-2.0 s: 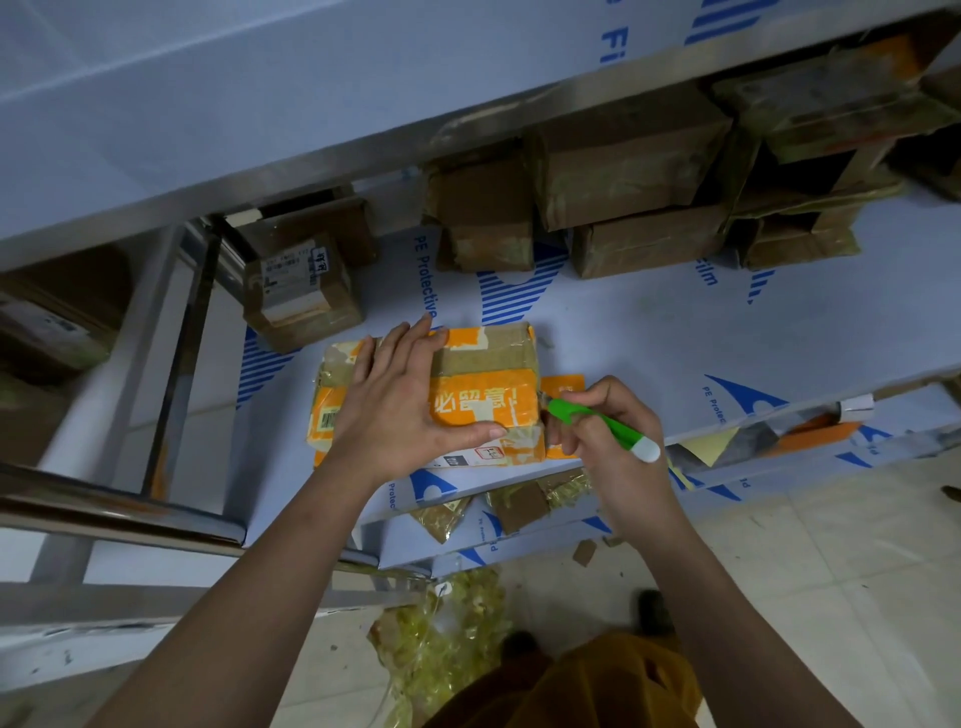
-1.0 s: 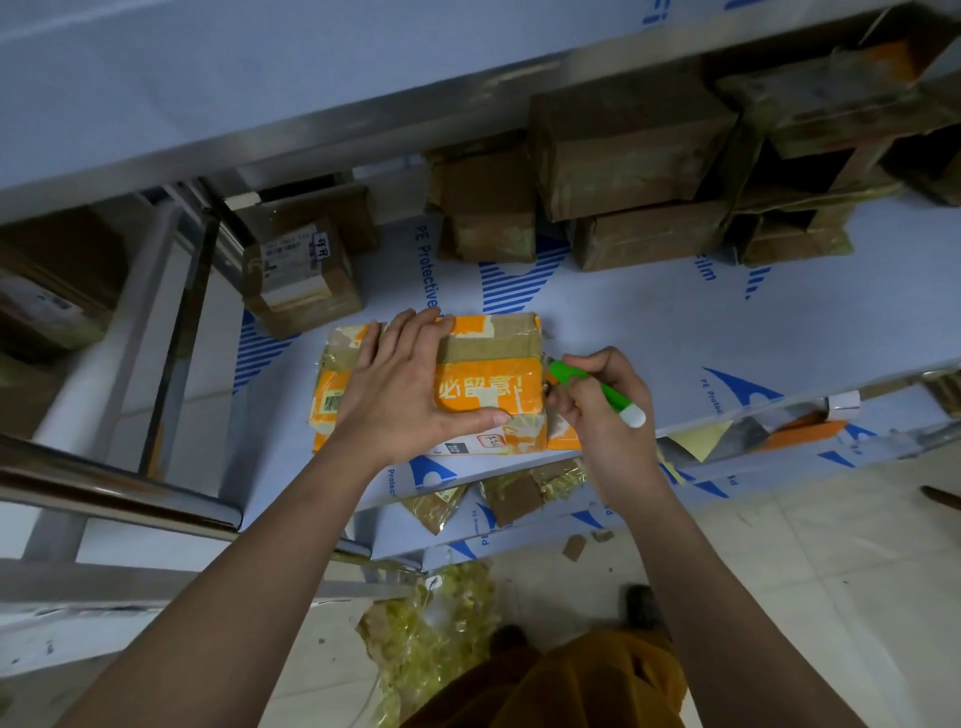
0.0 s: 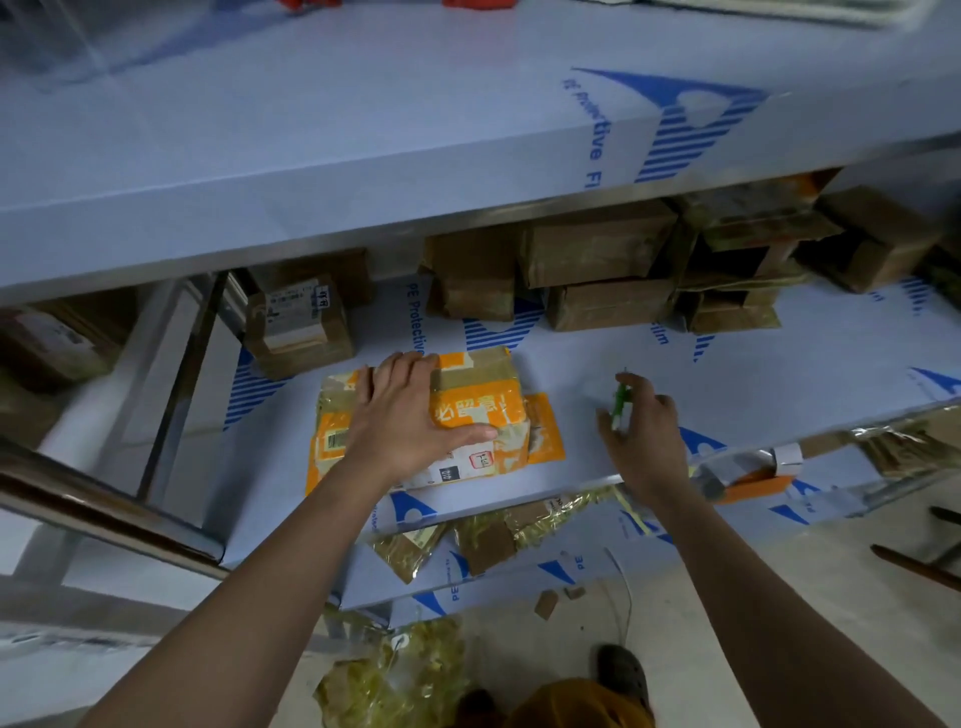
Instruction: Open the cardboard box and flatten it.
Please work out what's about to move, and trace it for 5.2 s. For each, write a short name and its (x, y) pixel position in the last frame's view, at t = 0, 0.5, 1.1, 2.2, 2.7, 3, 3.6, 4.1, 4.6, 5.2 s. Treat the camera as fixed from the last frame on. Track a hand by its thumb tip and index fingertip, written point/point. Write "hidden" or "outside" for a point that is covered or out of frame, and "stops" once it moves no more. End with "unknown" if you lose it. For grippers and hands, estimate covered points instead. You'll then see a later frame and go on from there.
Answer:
orange printed cardboard box: (425, 416) (422, 419) (427, 400) (441, 412) (436, 420) (440, 418) (432, 420) (404, 406) (386, 417) (406, 432)
green utility knife: (622, 405) (603, 412) stops
left hand: (498, 429)/(438, 352) (364, 381)/(340, 394) (381, 451)/(362, 397) (390, 484)/(404, 425) (387, 426)/(390, 409) (392, 397)/(378, 377) (368, 395)/(355, 368) (372, 413)/(294, 383) (270, 466)/(276, 407) (318, 460)/(330, 456)
right hand: (604, 416)/(618, 381) (510, 377)/(519, 349) (493, 435)/(517, 371) (514, 487)/(551, 399) (515, 489)/(554, 402) (484, 446)/(558, 365) (540, 463)/(513, 359) (522, 454)/(451, 362) (512, 464)/(429, 392) (509, 401)/(483, 402)

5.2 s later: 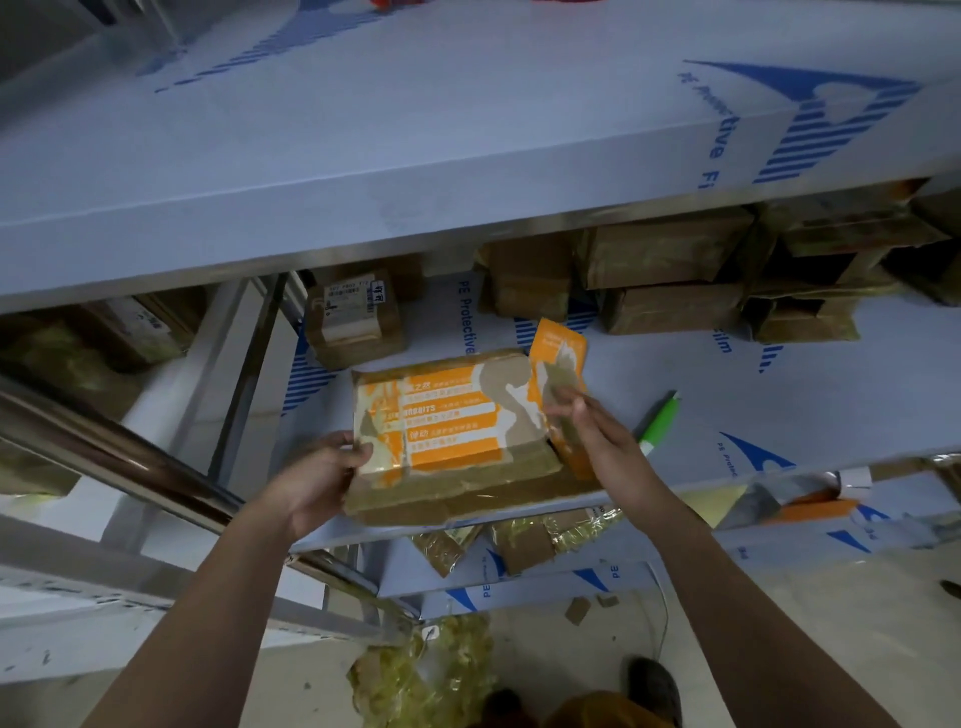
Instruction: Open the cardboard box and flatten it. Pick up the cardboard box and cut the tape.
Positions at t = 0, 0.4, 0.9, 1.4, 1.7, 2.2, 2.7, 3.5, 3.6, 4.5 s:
orange printed cardboard box: (459, 429) (463, 439) (483, 426) (494, 419) (450, 421) stops
small brown box with white shipping label: (354, 317) (354, 317) (354, 317) (354, 317) (354, 317) (355, 314) (379, 310) (504, 398) (507, 408) (514, 405)
left hand: (373, 452)/(383, 448) (396, 459)/(381, 473) (472, 444)/(449, 402) (465, 430)/(449, 399) (390, 360)/(337, 321) (389, 329)/(341, 329) (386, 327)/(351, 319) (470, 364)/(474, 381) (490, 390)/(489, 388) (477, 378)/(451, 366)
right hand: (567, 405)/(538, 404) (527, 474)/(518, 433) (512, 452)/(517, 406) (507, 435)/(519, 404) (459, 454)/(471, 404) (460, 452)/(470, 402) (465, 394)/(477, 341) (547, 361)/(549, 353) (547, 375)/(550, 377) (682, 437)/(662, 414)

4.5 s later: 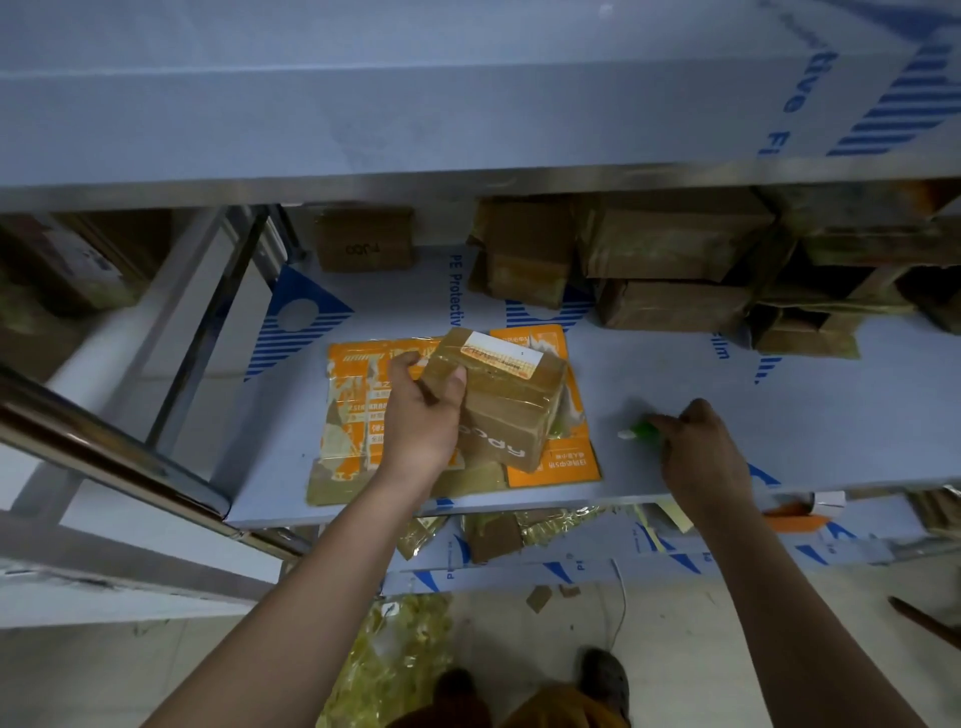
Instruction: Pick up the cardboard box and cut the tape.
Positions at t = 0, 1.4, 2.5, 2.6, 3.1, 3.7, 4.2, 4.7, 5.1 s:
green utility knife: (646, 431) (558, 366) (545, 380) (552, 388) (577, 420) (610, 475) (715, 523) (637, 439) (622, 418)
small brown box with white shipping label: (495, 395) (517, 425) (518, 427) (519, 424) (523, 426) (533, 431) (523, 392) (505, 400) (507, 397)
left hand: (457, 362)/(430, 345) (492, 384)/(480, 374) (481, 380)/(476, 384) (482, 378)/(475, 386) (486, 376)/(480, 382) (494, 380)/(487, 383) (469, 367)/(454, 380) (466, 413)/(464, 358) (524, 416)/(496, 361)
right hand: (668, 444)/(649, 418) (534, 364)/(528, 359) (521, 383)/(521, 381) (526, 389)/(526, 387) (547, 421)/(553, 424) (577, 472)/(574, 465) (662, 493)/(667, 502) (603, 419)/(602, 412) (592, 391)/(592, 393)

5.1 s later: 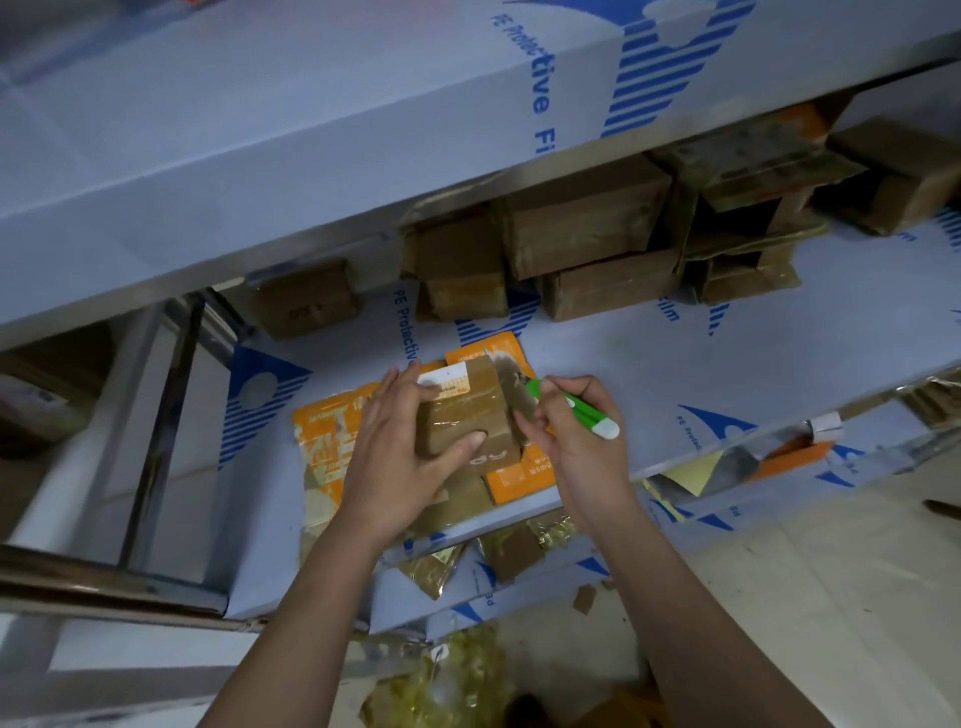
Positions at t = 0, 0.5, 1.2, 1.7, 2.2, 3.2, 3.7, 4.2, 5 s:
green utility knife: (572, 408) (552, 400) (555, 406) (553, 403) (554, 405) (553, 410) (556, 418) (563, 447) (555, 467)
left hand: (482, 432)/(443, 385) (480, 439)/(435, 387) (478, 444)/(438, 391) (477, 442)/(437, 389) (478, 441)/(438, 386) (476, 438)/(435, 387) (480, 441)/(438, 387) (480, 435)/(439, 384) (430, 378)/(388, 382)
right hand: (541, 389)/(542, 391) (527, 384)/(525, 382) (533, 389)/(529, 391) (532, 383)/(528, 385) (530, 388)/(532, 396) (532, 388)/(528, 395) (535, 402)/(534, 409) (535, 429)/(539, 436) (533, 438)/(531, 438)

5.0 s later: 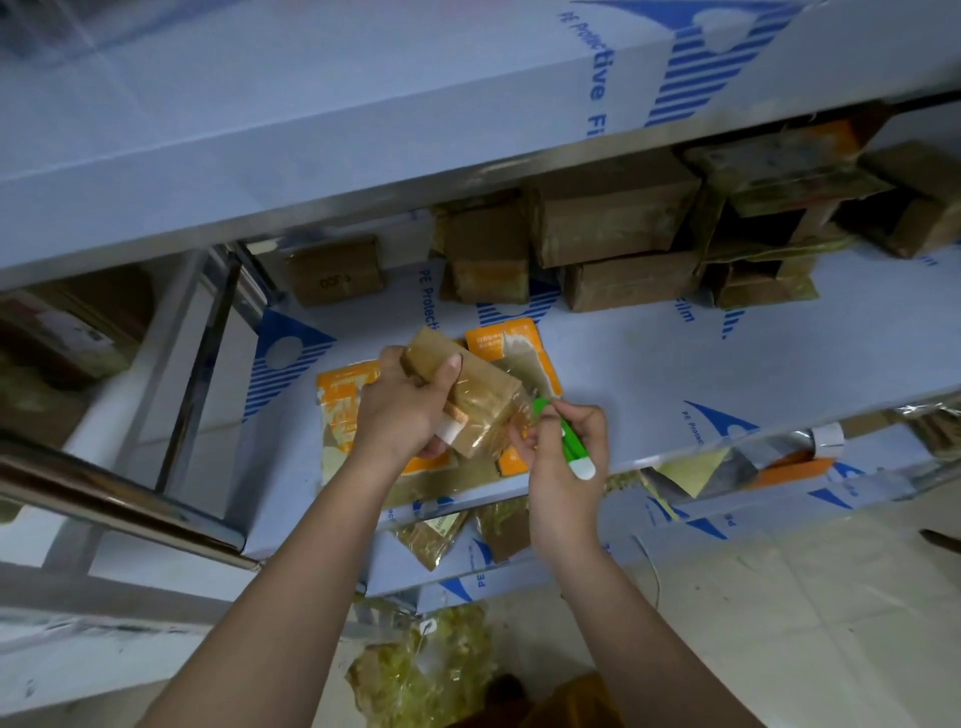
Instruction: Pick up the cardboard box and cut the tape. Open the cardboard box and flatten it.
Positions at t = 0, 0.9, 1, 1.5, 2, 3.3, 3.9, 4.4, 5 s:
green utility knife: (565, 438) (557, 401) (554, 399) (565, 424) (578, 407) (643, 399) (613, 387) stops
left hand: (454, 349)/(412, 351) (490, 412)/(456, 345) (489, 413)/(456, 344) (486, 410)/(455, 342) (489, 418)/(459, 346) (487, 395)/(456, 340) (476, 402)/(428, 330) (445, 369)/(429, 331) (449, 368)/(435, 329)
right hand: (545, 413)/(544, 412) (537, 382)/(534, 381) (535, 381)/(533, 381) (541, 410)/(543, 413) (553, 391)/(555, 393) (618, 382)/(628, 374) (483, 389)/(491, 337) (455, 393)/(479, 345) (478, 380)/(480, 343)

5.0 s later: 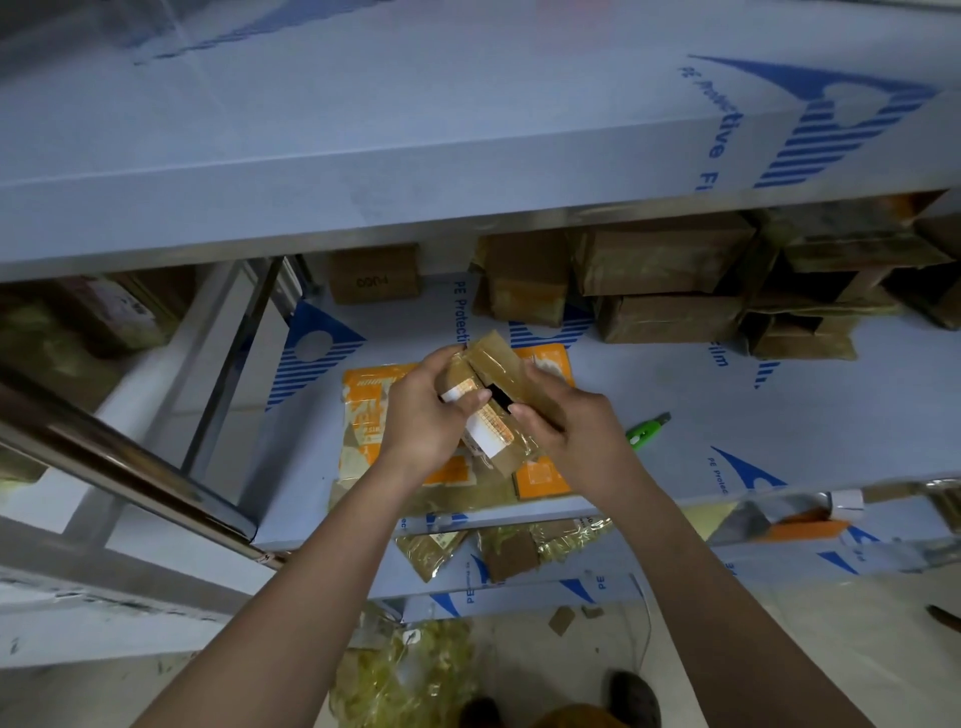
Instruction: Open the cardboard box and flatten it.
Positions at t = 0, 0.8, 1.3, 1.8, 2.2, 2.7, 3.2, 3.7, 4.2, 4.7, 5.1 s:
small brown box with white shipping label: (497, 402) (540, 391) (549, 401) (551, 408) (551, 411) (553, 406) (514, 442) (509, 457) (509, 459) (514, 460) (515, 449)
left hand: (485, 386)/(476, 345) (496, 382)/(490, 342) (502, 380)/(522, 367) (520, 385)/(538, 367) (512, 362)/(502, 349) (523, 411)/(518, 323) (458, 466)/(465, 455) (470, 447)/(468, 411) (476, 443)/(480, 396) (481, 441)/(488, 399) (477, 436)/(477, 403)
right hand: (513, 401)/(517, 364) (593, 405)/(565, 414) (608, 402)/(600, 323) (570, 405)/(594, 364) (615, 374)/(600, 364) (622, 386)/(611, 376) (592, 515)/(564, 477) (574, 445)/(588, 399) (586, 446)/(548, 372) (582, 464)/(583, 372) (567, 427)/(574, 392)

